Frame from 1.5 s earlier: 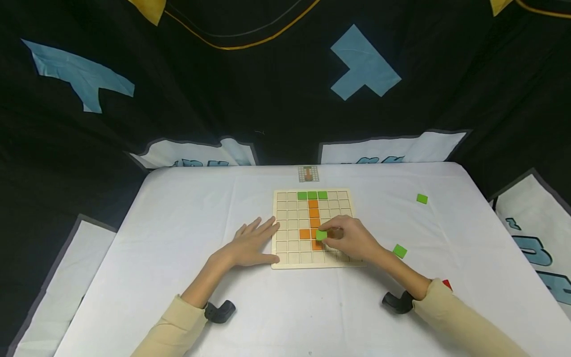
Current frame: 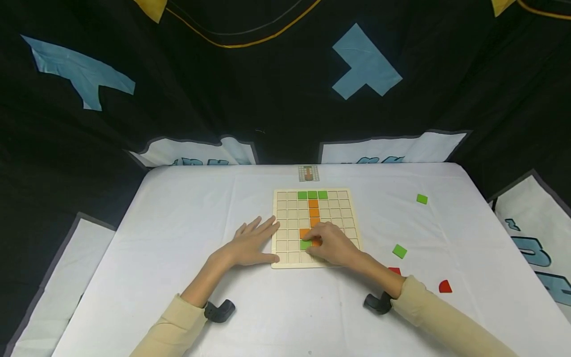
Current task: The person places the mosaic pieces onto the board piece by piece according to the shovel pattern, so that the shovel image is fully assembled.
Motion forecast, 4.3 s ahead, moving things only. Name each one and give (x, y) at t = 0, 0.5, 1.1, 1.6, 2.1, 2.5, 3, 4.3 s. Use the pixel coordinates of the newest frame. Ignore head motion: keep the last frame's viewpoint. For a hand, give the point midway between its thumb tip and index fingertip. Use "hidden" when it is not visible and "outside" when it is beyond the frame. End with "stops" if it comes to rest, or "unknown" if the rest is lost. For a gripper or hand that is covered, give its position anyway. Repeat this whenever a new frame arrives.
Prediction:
green square tile: (400, 251) (400, 251) (400, 251) (400, 251) (400, 251) (400, 251) (399, 251) (364, 240)
right hand: (298, 245) (297, 245) (298, 244) (325, 236) (363, 238) (385, 245) (389, 249) (356, 240)

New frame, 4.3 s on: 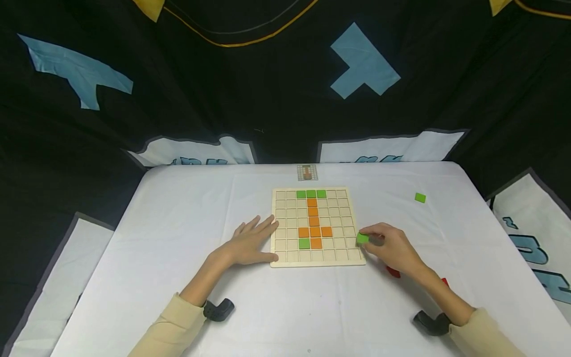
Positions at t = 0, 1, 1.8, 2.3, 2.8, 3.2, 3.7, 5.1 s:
green square tile: (362, 239) (331, 241) stops
green square tile: (420, 197) (420, 197) (420, 197) (420, 197) (420, 197) (420, 197) (420, 197) (409, 195)
right hand: (354, 239) (321, 241) (319, 243) (324, 237) (364, 213) (393, 199) (410, 197) (401, 196)

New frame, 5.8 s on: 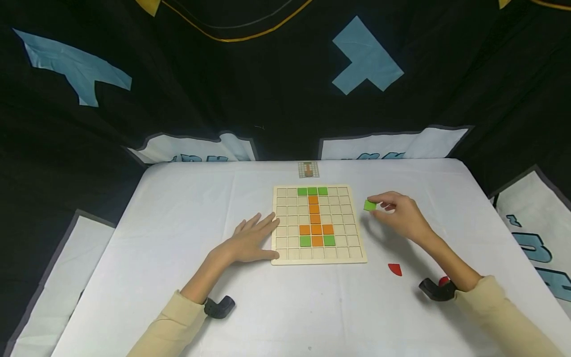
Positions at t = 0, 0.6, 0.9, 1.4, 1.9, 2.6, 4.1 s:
green square tile: (369, 206) (339, 230) (330, 241) (325, 250) (322, 252) stops
right hand: (363, 206) (332, 230) (323, 242) (318, 252) (315, 252) (311, 253) (346, 243)

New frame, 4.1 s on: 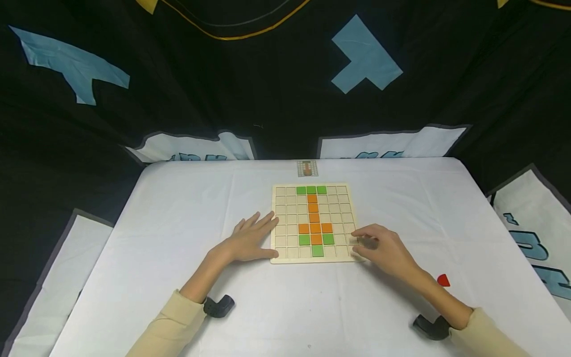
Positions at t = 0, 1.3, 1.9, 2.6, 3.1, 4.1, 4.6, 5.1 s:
red quarter-circle tile: hidden (393, 266) (389, 260) (364, 244) (338, 241) (308, 250) stops
right hand: (345, 242) (384, 265) (381, 260) (355, 246) (329, 242) (299, 252) stops

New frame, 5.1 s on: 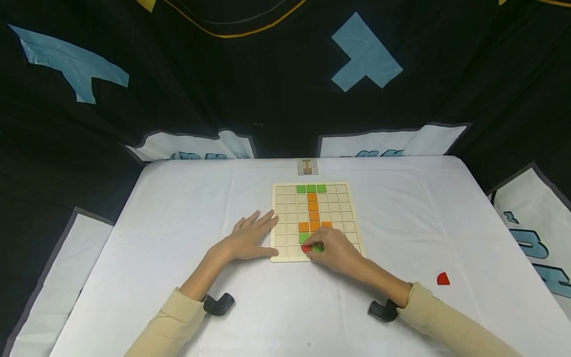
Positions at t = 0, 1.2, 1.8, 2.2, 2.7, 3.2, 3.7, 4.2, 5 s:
red quarter-circle tile: (443, 279) (443, 279) (443, 279) (443, 279) (443, 279) (441, 276) (425, 267) (395, 257) (351, 241)
right hand: (299, 249) (321, 247) (388, 249) (422, 265) (435, 277) (430, 275) (417, 269) (386, 258) (347, 239)

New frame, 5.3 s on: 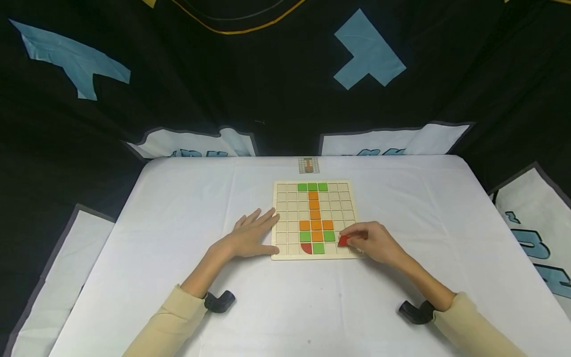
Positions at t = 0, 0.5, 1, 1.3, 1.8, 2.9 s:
red quarter-circle tile: (344, 241) (334, 243) (330, 246) stops
right hand: (337, 238) (327, 240) (323, 242) stops

